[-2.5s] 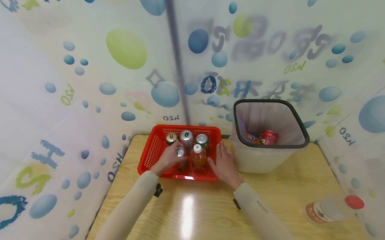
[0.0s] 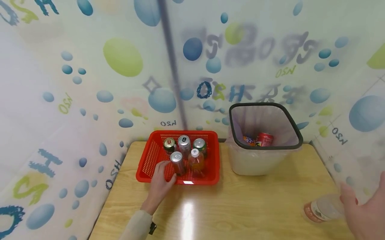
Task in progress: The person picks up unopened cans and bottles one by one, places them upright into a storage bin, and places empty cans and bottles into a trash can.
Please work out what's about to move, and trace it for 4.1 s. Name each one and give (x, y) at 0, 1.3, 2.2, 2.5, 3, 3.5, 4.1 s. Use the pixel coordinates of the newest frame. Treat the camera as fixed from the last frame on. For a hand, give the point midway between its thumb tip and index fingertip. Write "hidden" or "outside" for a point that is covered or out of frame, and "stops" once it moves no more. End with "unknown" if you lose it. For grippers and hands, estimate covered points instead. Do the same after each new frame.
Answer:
clear plastic bottle with red cap: (327, 208) (328, 207) (276, 202) (246, 202) (215, 202) (213, 200) (213, 204)
left hand: (170, 168) (168, 168) (166, 170) (167, 171) (170, 176) (171, 178) (189, 186)
right hand: (365, 177) (325, 194) (269, 194) (237, 196) (203, 202) (201, 200) (232, 184)

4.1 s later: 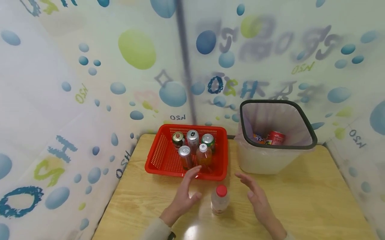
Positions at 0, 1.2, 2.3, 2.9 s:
clear plastic bottle with red cap: (220, 200) (221, 196) (171, 166) (160, 144)
left hand: (197, 181) (226, 196) (173, 157) (159, 136)

